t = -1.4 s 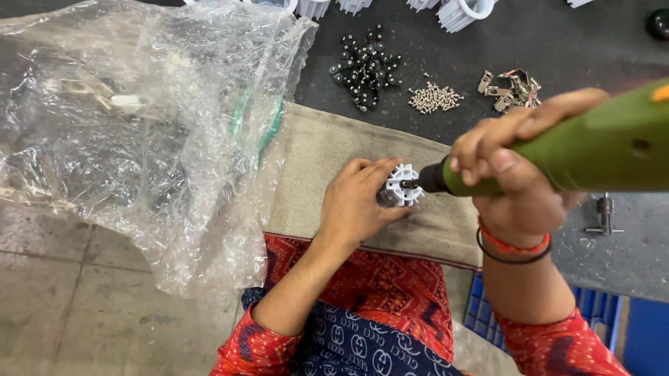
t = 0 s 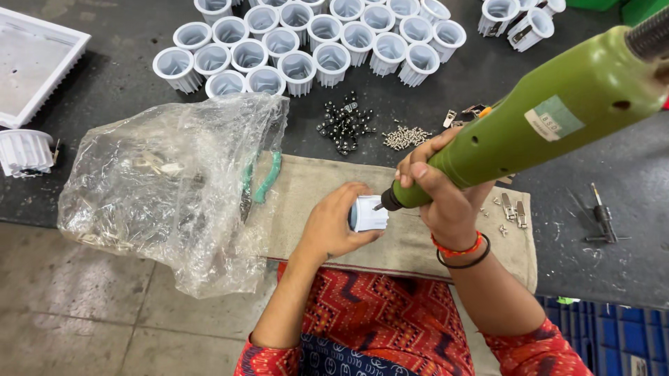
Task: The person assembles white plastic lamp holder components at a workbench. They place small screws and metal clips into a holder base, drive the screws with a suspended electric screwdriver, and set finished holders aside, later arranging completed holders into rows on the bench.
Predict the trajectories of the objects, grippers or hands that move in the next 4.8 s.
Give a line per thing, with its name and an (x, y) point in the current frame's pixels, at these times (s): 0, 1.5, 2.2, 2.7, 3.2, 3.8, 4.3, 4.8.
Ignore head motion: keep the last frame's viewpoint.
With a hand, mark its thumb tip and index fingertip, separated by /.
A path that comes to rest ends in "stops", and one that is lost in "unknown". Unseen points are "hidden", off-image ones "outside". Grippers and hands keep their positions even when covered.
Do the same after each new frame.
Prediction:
green electric screwdriver: (528, 120) (490, 62) stops
metal spring clip: hidden hidden (420, 207) (375, 208) (370, 206) (373, 207) (375, 210) (380, 211)
small silver screw: hidden hidden hidden hidden hidden hidden (418, 152) (380, 212)
left hand: (379, 232)/(369, 193) (384, 221)/(353, 172) (384, 220)/(355, 173) (381, 226)/(362, 174) (379, 221)/(369, 176) (380, 218)/(375, 175) (382, 220)/(376, 176) (386, 221)/(377, 177)
right hand: (421, 168)/(439, 141) (494, 181)/(491, 168) (420, 216)/(424, 207) (379, 220)/(380, 202) (381, 217)/(378, 206) (425, 148)/(429, 143) (421, 156)/(420, 150) (389, 216)/(382, 209)

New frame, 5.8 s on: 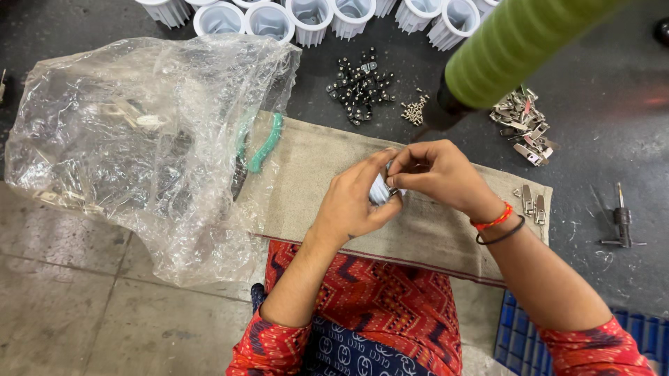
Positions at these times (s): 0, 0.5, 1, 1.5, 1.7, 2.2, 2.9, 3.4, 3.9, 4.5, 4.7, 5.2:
white plastic lamp holder: (382, 187) (386, 187) (389, 189) (390, 190) (391, 191) (393, 190) (394, 189) (404, 200) (357, 205) (376, 193) (380, 193) (363, 190)
green electric screwdriver: (517, 42) (531, 3) (582, 99) (574, 152) (567, 146) (566, 148) (568, 147) (577, 197) (598, 136) (575, 151) (571, 166) (521, 67)
metal spring clip: (391, 187) (388, 185) (392, 189) (394, 190) (394, 190) (396, 190) (399, 190) (406, 201) hidden hidden hidden hidden
small silver screw: (391, 188) (390, 188) (394, 190) (397, 187) (396, 187) (398, 186) (399, 189) (407, 199) hidden hidden hidden hidden
left hand: (395, 197)/(390, 151) (397, 198)/(391, 151) (401, 201)/(395, 154) (403, 202)/(396, 155) (404, 202)/(397, 155) (405, 202)/(398, 154) (407, 203)/(400, 152) (414, 214)/(405, 164) (375, 239)/(346, 173) (391, 206)/(378, 162) (394, 206)/(381, 160) (379, 201)/(361, 159)
right hand: (397, 180)/(394, 178) (546, 75)/(552, 51) (550, 84)/(565, 66) (527, 134)/(555, 120) (512, 133)/(542, 117) (503, 134)/(536, 114) (492, 134)/(528, 116) (508, 173)/(549, 150) (537, 137)/(570, 110) (458, 161)/(489, 142) (451, 166)/(487, 146) (411, 157)/(425, 126)

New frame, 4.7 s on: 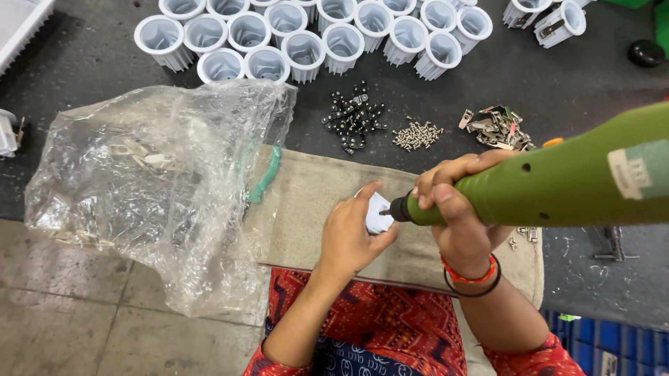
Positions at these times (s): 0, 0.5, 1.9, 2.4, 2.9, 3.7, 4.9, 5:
white plastic lamp holder: (378, 214) (362, 212) (366, 211) (367, 209) (365, 208) (368, 210) (376, 213) (375, 214)
green electric screwdriver: (559, 183) (522, 92) (547, 76) stops
metal spring clip: hidden hidden (432, 192) (433, 205) (425, 211) (427, 227) (405, 214) (389, 211)
left hand: (393, 226)/(377, 182) (378, 222)/(358, 182) (381, 220)/(359, 177) (382, 220)/(360, 176) (380, 219)/(359, 175) (381, 222)/(359, 178) (389, 231)/(371, 183) (389, 231)/(371, 183)
right hand: (444, 188)/(476, 168) (404, 184)/(416, 154) (442, 203)/(445, 192) (447, 222)/(447, 212) (434, 220)/(427, 207) (437, 233)/(441, 225) (413, 229)/(420, 214) (400, 230)/(408, 213)

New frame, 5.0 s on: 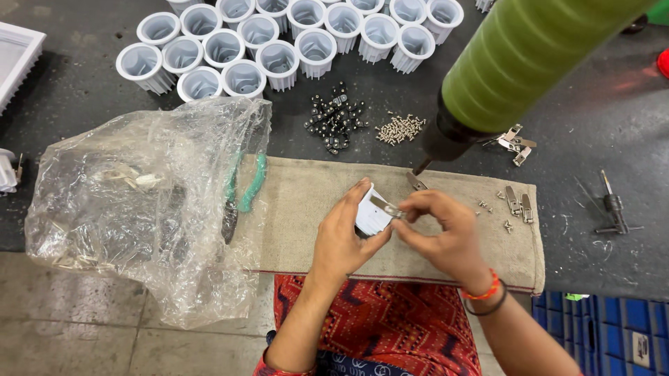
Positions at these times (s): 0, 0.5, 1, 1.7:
right hand: (399, 225)/(405, 207) (387, 224)/(387, 208) (408, 213)/(396, 201) (419, 144)/(422, 127)

